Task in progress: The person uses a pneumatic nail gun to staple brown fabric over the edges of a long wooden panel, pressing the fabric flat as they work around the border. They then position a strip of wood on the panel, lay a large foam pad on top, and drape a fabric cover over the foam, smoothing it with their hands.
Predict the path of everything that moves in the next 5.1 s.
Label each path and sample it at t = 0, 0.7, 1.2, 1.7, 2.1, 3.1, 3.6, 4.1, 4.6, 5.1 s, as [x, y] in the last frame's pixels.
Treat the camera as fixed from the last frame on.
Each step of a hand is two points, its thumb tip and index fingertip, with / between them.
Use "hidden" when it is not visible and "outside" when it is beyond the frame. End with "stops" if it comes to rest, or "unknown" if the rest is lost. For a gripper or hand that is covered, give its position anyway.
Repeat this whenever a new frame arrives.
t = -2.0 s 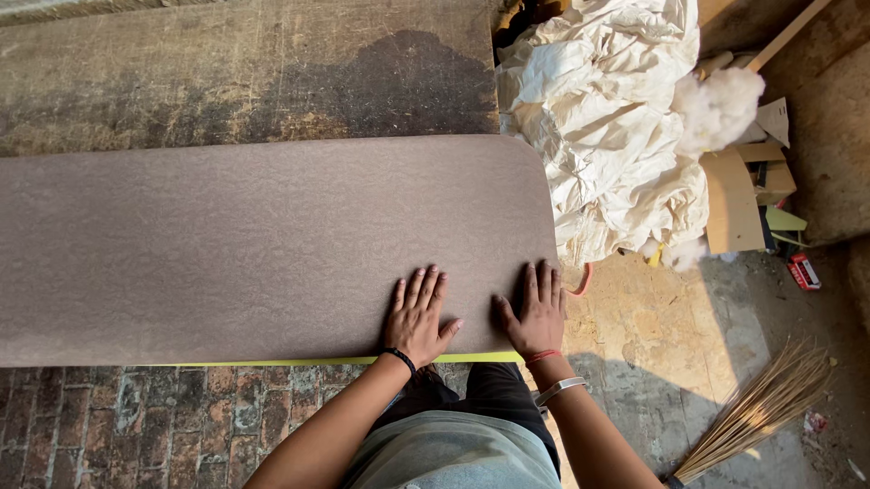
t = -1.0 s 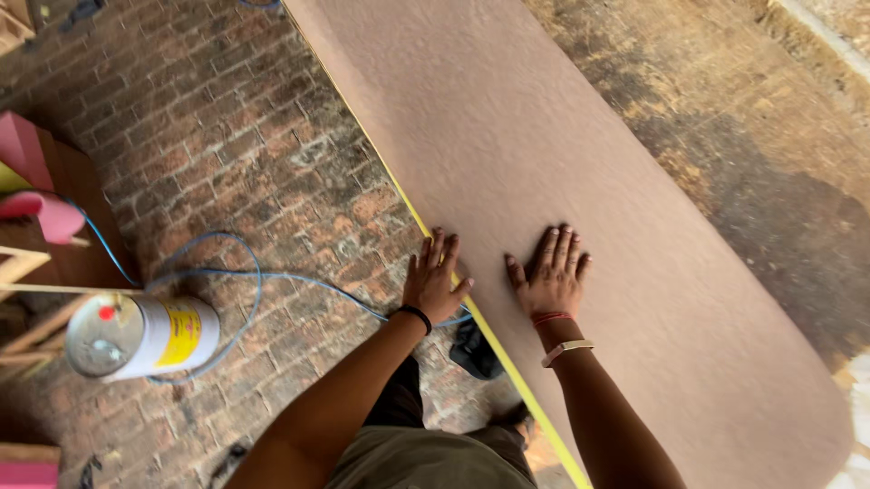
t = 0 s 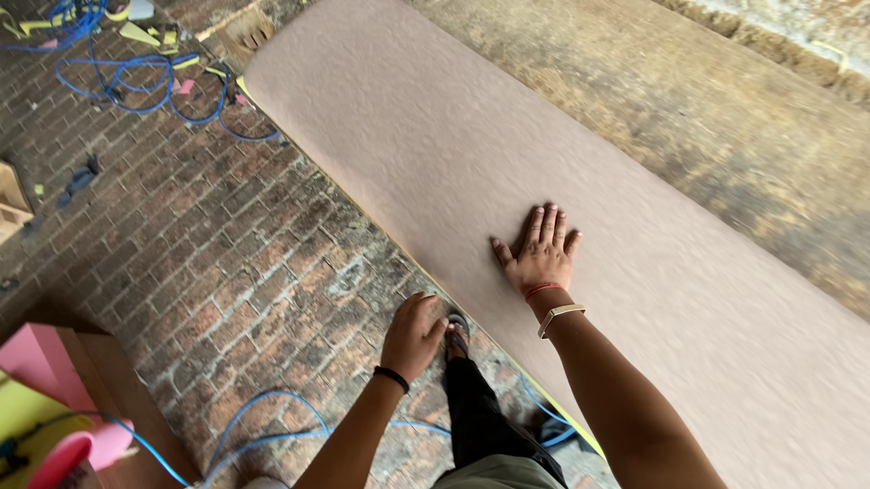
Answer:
left hand: [443, 320]/[431, 298] [396, 176]/[383, 141] [353, 110]/[352, 76] [361, 106]/[367, 73] [363, 101]/[370, 67] [315, 124]/[307, 91] [226, 156]/[234, 154] [81, 196]/[90, 196] outside outside
right hand: [495, 238]/[542, 206] [410, 123]/[445, 94] [379, 97]/[418, 79] [360, 101]/[404, 89] [360, 99]/[401, 87] [307, 108]/[329, 78] [259, 119]/[285, 96] [118, 147]/[136, 150] [20, 118]/[30, 124] outside

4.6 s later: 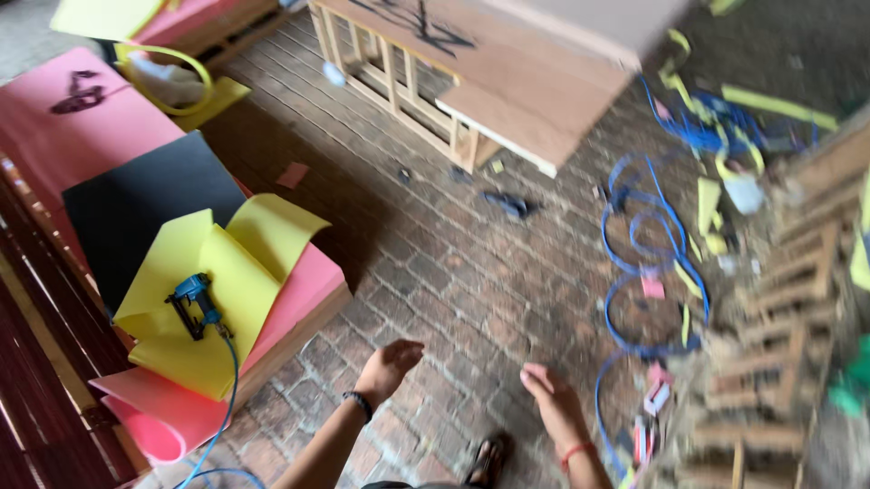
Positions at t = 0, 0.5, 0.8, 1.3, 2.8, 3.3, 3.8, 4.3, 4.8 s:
blue fabric piece: outside outside outside outside [334, 7] outside outside outside outside
left hand: [417, 354]/[420, 348] [340, 251]/[345, 249] [326, 185]/[331, 185] [310, 98]/[313, 102] [294, 5]/[284, 5] [319, 11]/[327, 14] outside outside outside
right hand: [527, 377]/[525, 369] [434, 214]/[433, 210] [422, 144]/[422, 146] [396, 67]/[395, 76] [360, 16]/[387, 11] outside outside/[332, 3] outside [357, 21]/[368, 27]

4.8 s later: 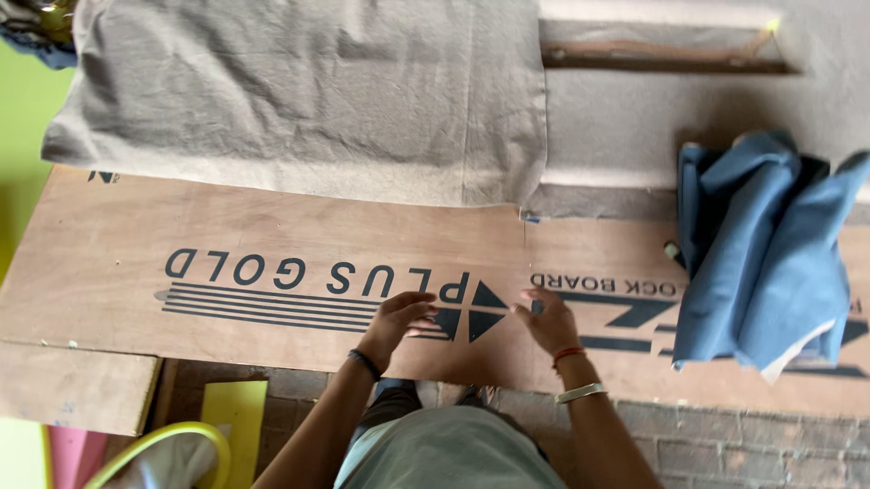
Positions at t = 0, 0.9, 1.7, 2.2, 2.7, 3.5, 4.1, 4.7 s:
left hand: [422, 305]/[431, 299] [323, 275]/[338, 270] [378, 286]/[393, 284] [398, 271]/[412, 270] [381, 280]/[393, 278] [417, 296]/[430, 294] [458, 325]/[468, 322] [639, 451]/[646, 452]
right hand: [514, 307]/[524, 295] [400, 289]/[414, 276] [432, 319]/[448, 306] [460, 286]/[471, 274] [445, 276]/[453, 263] [478, 315]/[491, 302] [560, 414]/[541, 399] outside

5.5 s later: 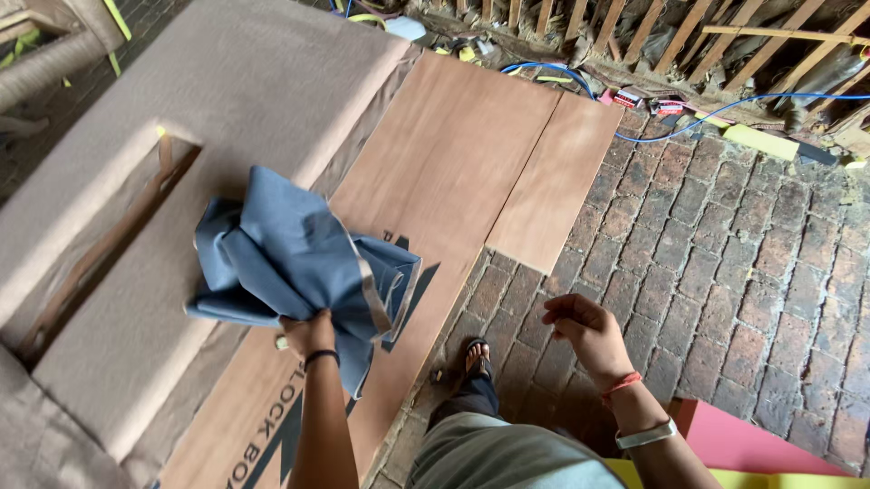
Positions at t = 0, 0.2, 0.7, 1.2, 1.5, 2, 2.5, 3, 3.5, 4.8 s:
blue fabric piece: [299, 265] [348, 230] [744, 37] outside outside outside outside hidden hidden hidden
left hand: [325, 300]/[289, 304] [386, 237]/[360, 221] [734, 119]/[723, 72] outside outside outside outside [752, 9]/[726, 15] [794, 177]/[768, 183] outside
right hand: [561, 320]/[548, 305] [551, 272]/[546, 255] [755, 104]/[735, 101] [862, 8]/outside outside outside outside outside [764, 143]/[755, 155] [432, 412]/[435, 430]

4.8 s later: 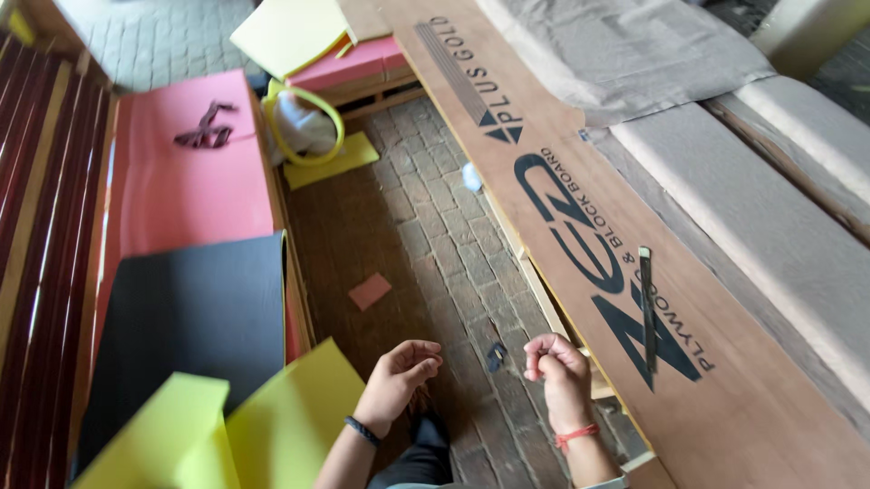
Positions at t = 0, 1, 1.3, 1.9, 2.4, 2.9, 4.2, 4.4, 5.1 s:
loose beige fabric cover: [632, 52] [632, 52] [632, 52] [632, 52] [632, 52] [573, 75] [594, 102] [581, 77] [580, 61]
left hand: [435, 361]/[439, 350] [410, 102]/[412, 102] [390, 94]/[393, 92] [428, 93]/[437, 97] [485, 115]/[494, 116] [531, 103]/[542, 103] [480, 60]/[489, 60] [458, 26]/[456, 20] outside
right hand: [540, 357]/[529, 350] [488, 79]/[487, 77] [460, 74]/[456, 72] [512, 99]/[514, 102] [574, 166]/[595, 189] [583, 136]/[592, 135] [546, 146]/[560, 153] [494, 69]/[504, 78] [494, 25]/[495, 30]

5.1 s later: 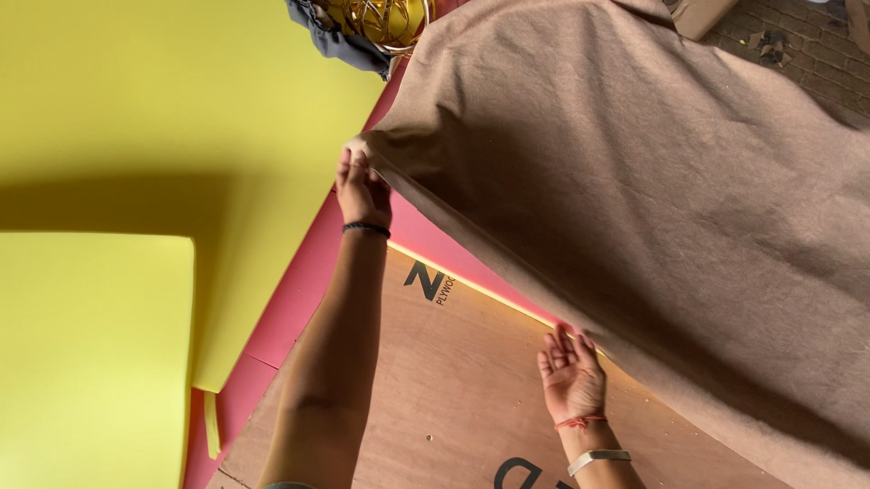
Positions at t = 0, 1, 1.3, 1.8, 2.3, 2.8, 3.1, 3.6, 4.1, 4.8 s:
loose beige fabric cover: [639, 211] [586, 241] [612, 255] [660, 269] [671, 255] [682, 248] [710, 276] [741, 296] [742, 303] [754, 315]
left hand: [358, 151]/[350, 143] [325, 227]/[309, 214] [327, 245]/[326, 242] [478, 289]/[468, 256] [704, 411]/[690, 345] [762, 408]/[742, 351] [839, 430]/[827, 373] outside outside outside
right hand: [578, 335]/[576, 331] [588, 374]/[591, 380] [587, 389]/[588, 397] [716, 464]/[704, 474] outside outside outside outside outside outside

